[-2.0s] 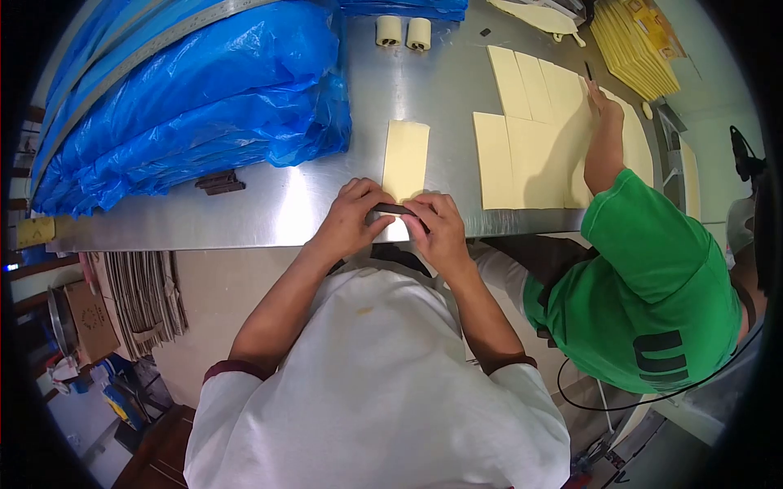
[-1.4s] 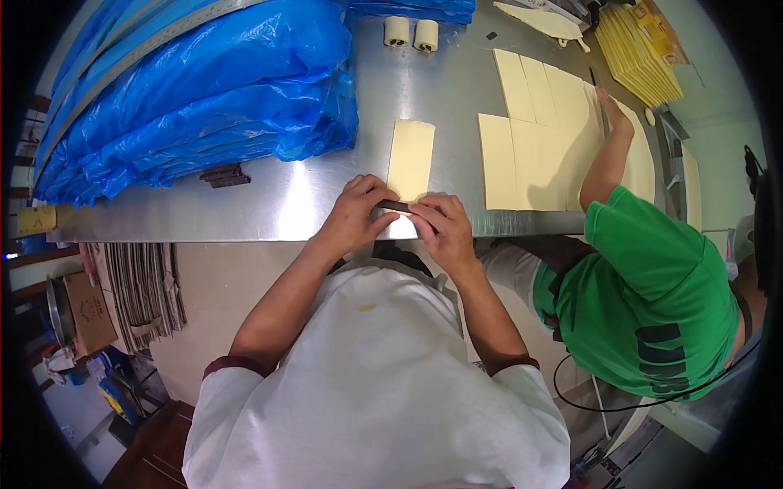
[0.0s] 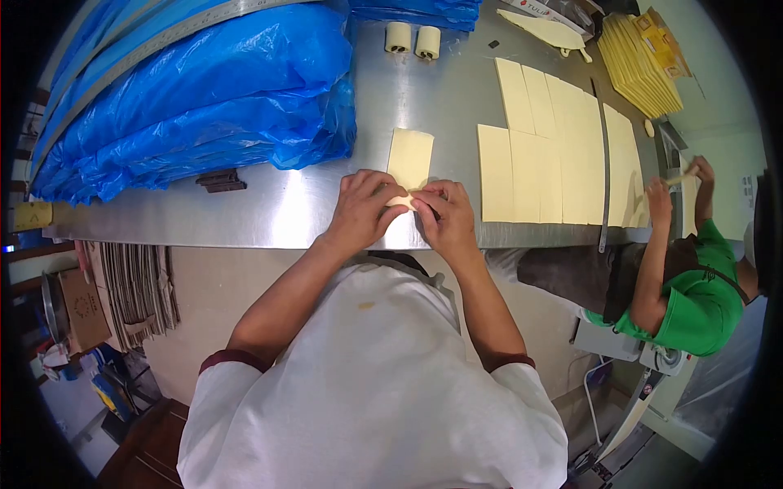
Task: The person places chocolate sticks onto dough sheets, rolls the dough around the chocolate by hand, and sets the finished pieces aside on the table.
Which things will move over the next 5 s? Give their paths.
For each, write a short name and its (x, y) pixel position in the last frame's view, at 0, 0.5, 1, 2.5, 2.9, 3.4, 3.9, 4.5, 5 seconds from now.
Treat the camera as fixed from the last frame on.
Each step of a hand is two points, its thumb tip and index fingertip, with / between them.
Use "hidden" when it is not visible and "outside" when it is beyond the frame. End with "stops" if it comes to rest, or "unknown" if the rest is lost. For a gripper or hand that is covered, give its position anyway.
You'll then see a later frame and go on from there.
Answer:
pale yellow dough piece: (409, 167) (410, 162) (411, 153) (413, 135) (398, 141) (391, 141) (409, 138) (417, 129) (423, 128)
left hand: (403, 207)/(402, 194) (406, 190)/(402, 174) (410, 167)/(405, 148) (335, 214)/(324, 191) (317, 211)/(313, 198) (318, 210)/(314, 199) (320, 210)/(318, 199) (427, 160)/(382, 113) (439, 142)/(393, 95)
right hand: (416, 207)/(417, 193) (415, 193)/(419, 174) (418, 173)/(421, 157) (391, 104)/(396, 82) (381, 111)/(379, 83) (370, 110)/(372, 84) (383, 106)/(396, 78) (458, 61)/(473, 43) (451, 200)/(461, 168)

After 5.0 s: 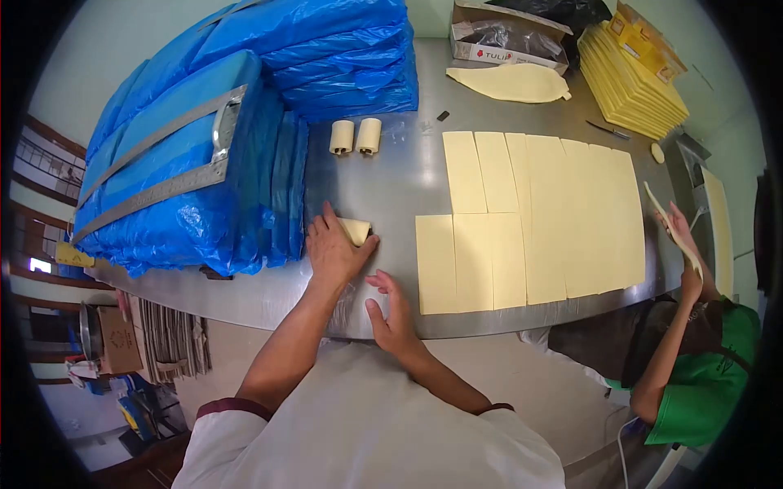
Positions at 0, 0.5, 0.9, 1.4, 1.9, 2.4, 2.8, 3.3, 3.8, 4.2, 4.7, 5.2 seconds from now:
pale yellow dough piece: (354, 231) (371, 166) (396, 132) stops
pale yellow dough piece: (436, 263) (436, 263) (436, 263) (436, 263) (439, 264) (372, 243) (326, 273) (329, 274) (318, 266) (315, 276) (312, 295) (306, 302)
left hand: (372, 242)/(323, 205) (376, 188)/(363, 129) (387, 152)/(410, 100) (386, 124)/(376, 95) (306, 284)/(306, 269) (316, 321)/(325, 311) (301, 315)/(293, 289) (328, 329)/(304, 284) (316, 324)/(293, 286) (297, 314)/(283, 289) (304, 323)/(294, 295) (211, 287)/(203, 271)
right hand: (368, 301)/(379, 270) (369, 306)/(379, 275) (366, 303)/(375, 274) (421, 243)/(420, 221) (426, 229)/(429, 216) (357, 255)/(353, 243) (324, 318)/(318, 306) (328, 241)/(317, 222) (316, 236)/(321, 223) (319, 325)/(315, 318) (316, 271)/(304, 250) (307, 265)/(297, 243)

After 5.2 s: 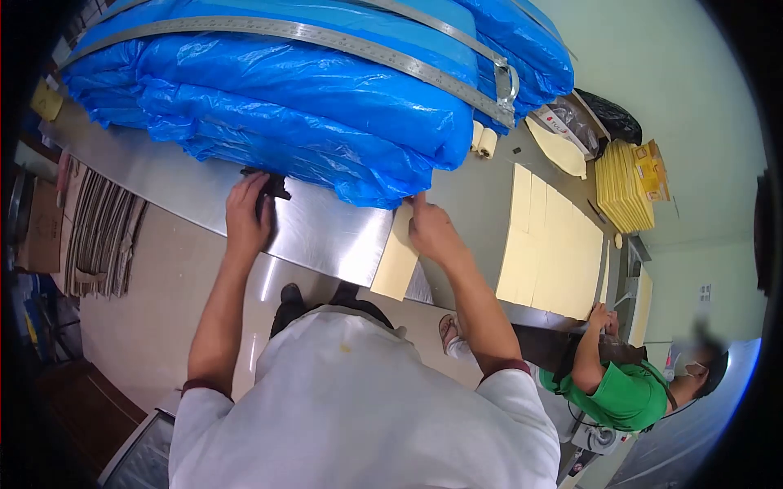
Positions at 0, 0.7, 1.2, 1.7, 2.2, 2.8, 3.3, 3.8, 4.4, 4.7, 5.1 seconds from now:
dark chocolate stick: hidden hidden hidden (367, 273) (391, 283) (389, 285) (388, 290) (392, 284) hidden hidden hidden
dark chocolate stick: hidden hidden hidden hidden (282, 193) hidden hidden hidden (382, 265) (395, 283) (399, 284)
left hand: (266, 198)/(267, 175) (261, 199)/(260, 188) (264, 200)/(261, 195) (354, 275)/(354, 260) (274, 196)/(273, 189) (369, 288)/(374, 274) (368, 297)/(371, 281) (376, 288)/(377, 278) (383, 278)/(386, 266) (383, 286)/(398, 275) (384, 288)/(397, 274)
right hand: (416, 219)/(412, 195) (441, 234)/(436, 211) (463, 224)/(467, 206) (373, 286)/(378, 267) (397, 292)/(400, 285) (401, 298)/(405, 286) (401, 302)/(406, 289) (405, 295)/(408, 284) (392, 289)/(395, 279) (395, 289)/(403, 279) (409, 291)/(416, 283)

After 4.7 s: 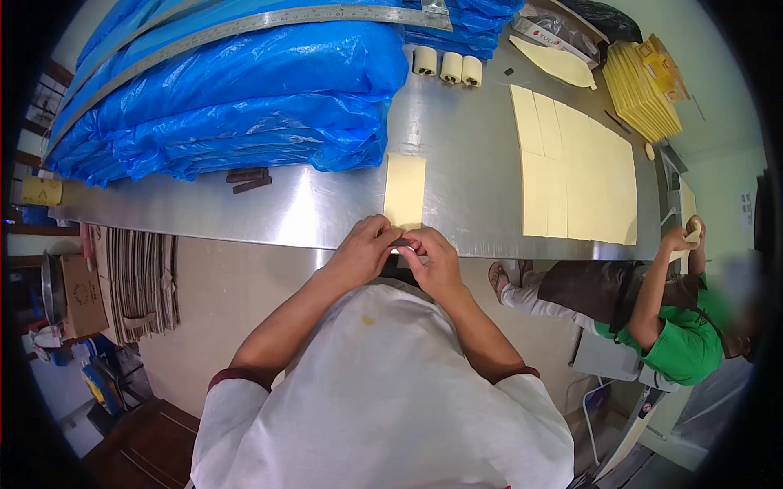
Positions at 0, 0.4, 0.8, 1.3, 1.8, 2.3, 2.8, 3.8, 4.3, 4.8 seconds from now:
pale yellow dough piece: (405, 197) (404, 198) (404, 198) (405, 199) (404, 194) (404, 193) (404, 188) (399, 173) hidden hidden
dark chocolate stick: (400, 242) (405, 242) (402, 239) (398, 238) (401, 223) hidden hidden hidden hidden hidden
left hand: (390, 248)/(401, 232) (391, 250)/(400, 232) (391, 249)/(398, 231) (394, 250)/(398, 230) (394, 231)/(392, 221) (400, 230)/(395, 215) (402, 210)/(393, 197) (395, 187)/(389, 163) (406, 201)/(402, 163) (417, 196)/(409, 157)
right hand: (400, 248)/(406, 235) (418, 247)/(422, 237) (420, 246)/(421, 238) (411, 250)/(412, 237) (412, 233)/(414, 220) (409, 231)/(412, 215) (406, 214)/(407, 197) (409, 183)/(404, 167) (411, 167)/(401, 151) (416, 133)/(403, 121)

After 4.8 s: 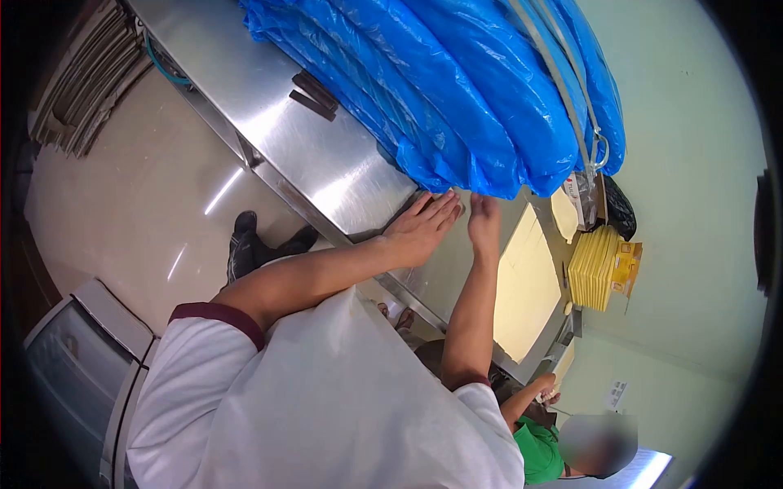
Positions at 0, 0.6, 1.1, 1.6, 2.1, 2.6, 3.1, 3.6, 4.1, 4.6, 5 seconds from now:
pale yellow dough piece: hidden (441, 199) (444, 199) (441, 195) (440, 200) (431, 194) (416, 186) (413, 183) (402, 177) (401, 179) (407, 189)
left hand: (433, 237)/(455, 207) (421, 234)/(431, 204) (429, 226)/(434, 202) (406, 223)/(417, 205) (376, 209)/(388, 198) (376, 210)/(388, 199) (419, 232)/(425, 204) (453, 230)/(459, 188) (459, 219)/(459, 177) (460, 218)/(461, 179) (462, 224)/(470, 182)
right hand: (472, 194)/(468, 176) (455, 176)/(464, 163) (448, 169)/(462, 153) (452, 167)/(472, 148) (442, 169)/(457, 154) (441, 173)/(466, 158) (449, 164)/(475, 160) (482, 217)/(474, 206) (472, 215)/(463, 203) (469, 215)/(462, 202) (473, 234)/(473, 221)

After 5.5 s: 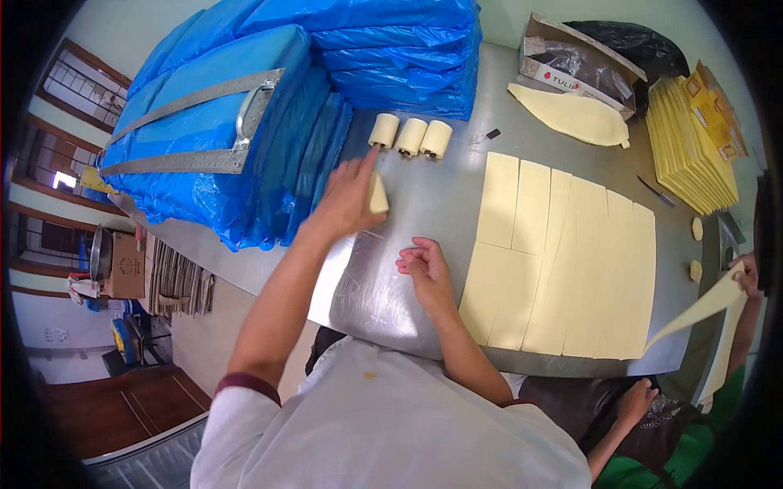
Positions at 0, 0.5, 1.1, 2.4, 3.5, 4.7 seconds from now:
pale yellow dough piece: (377, 196) (377, 171) (371, 170) stops
pale yellow dough piece: (498, 199) (498, 199) (498, 199) (498, 199) (487, 203) (364, 282)
left hand: (378, 217)/(373, 147) (367, 194)/(391, 132) (324, 325)/(327, 296) (309, 307)/(306, 297) (315, 311)/(314, 298) (336, 331)/(334, 295)
right hand: (406, 255)/(412, 241) (407, 257)/(415, 239) (489, 166)/(490, 142) (355, 199)/(351, 171) (492, 176)/(500, 163) (376, 257)/(378, 235)

